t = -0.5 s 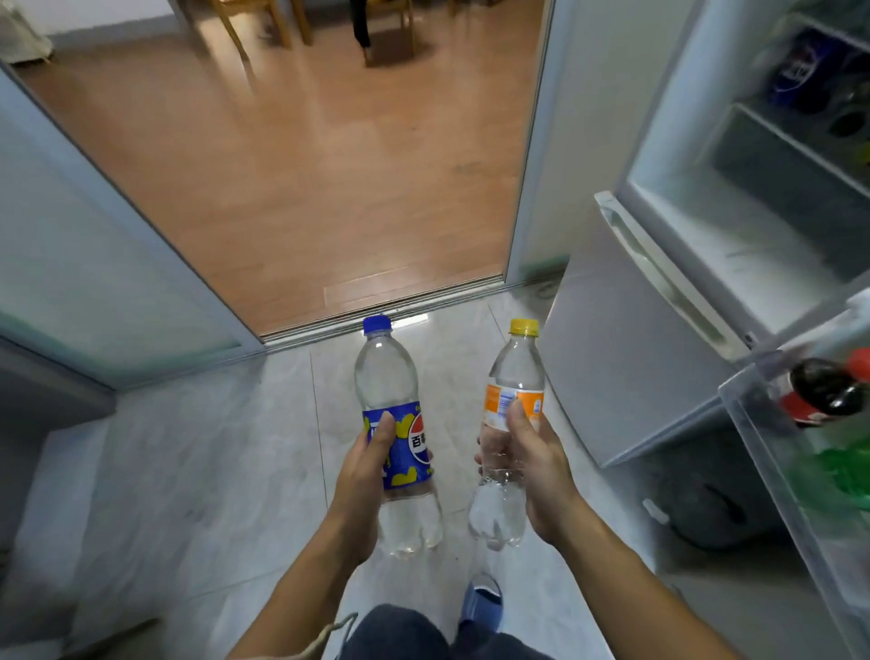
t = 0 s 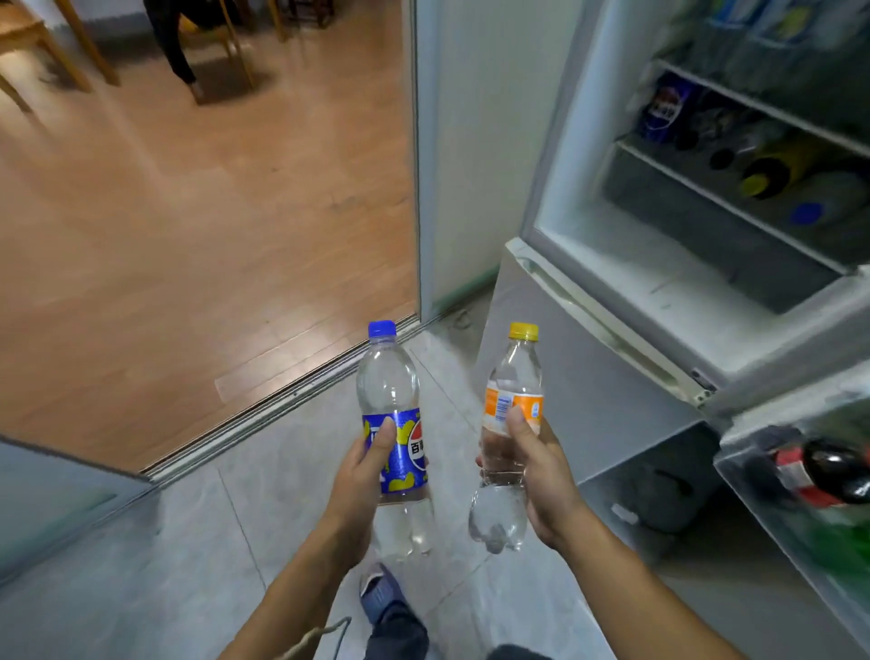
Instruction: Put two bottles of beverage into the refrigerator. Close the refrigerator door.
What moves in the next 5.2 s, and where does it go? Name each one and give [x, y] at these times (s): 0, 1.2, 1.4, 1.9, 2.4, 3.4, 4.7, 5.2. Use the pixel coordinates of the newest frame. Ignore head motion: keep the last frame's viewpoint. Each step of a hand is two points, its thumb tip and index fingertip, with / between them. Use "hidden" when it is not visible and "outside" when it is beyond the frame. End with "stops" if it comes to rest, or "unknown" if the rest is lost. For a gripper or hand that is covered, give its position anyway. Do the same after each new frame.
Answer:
clear Pepsi bottle with blue cap and label: [394, 442] outside outside outside outside outside stops
clear bottle with yellow cap and orange label: [508, 435] outside outside outside outside outside stops
silver upper refrigerator door: [818, 463] [818, 463] [818, 463] [818, 463] [818, 463] [818, 463] outside outside
left hand: [391, 429]/[408, 433] [866, 37]/[853, 8] outside [869, 73]/outside [839, 84]/[855, 55] [718, 347]/[735, 318] outside outside
right hand: [509, 412]/[492, 417] outside outside outside outside [725, 445]/[736, 440] unknown

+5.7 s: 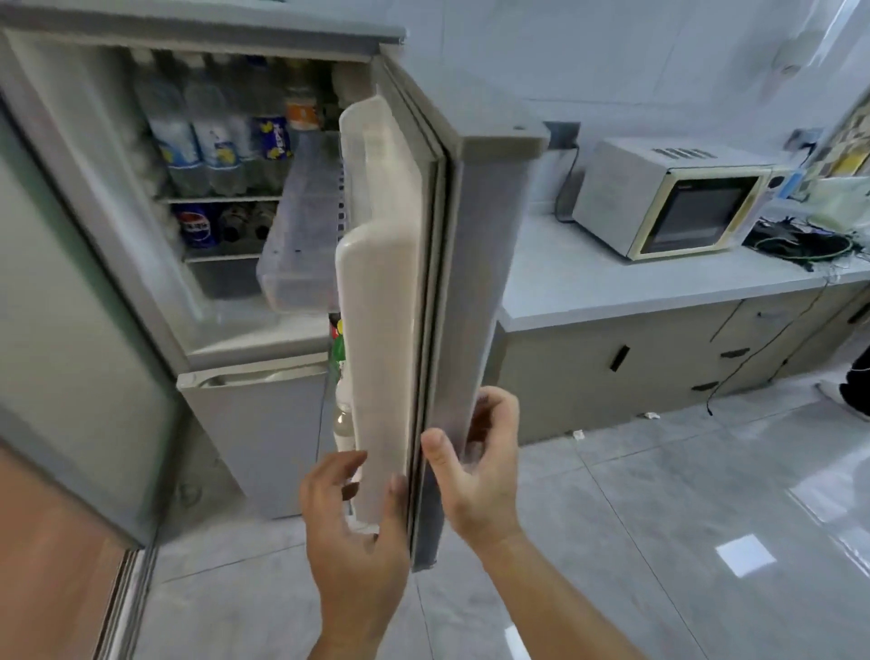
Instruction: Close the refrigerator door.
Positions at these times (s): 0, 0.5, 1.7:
silver upper refrigerator door: [408, 313] [266, 272] [280, 229]
left hand: [398, 480]/[368, 453] [162, 388]/[120, 375] [197, 267]/[157, 223]
right hand: [424, 427]/[460, 403] [239, 319]/[266, 270] [217, 239]/[216, 172]

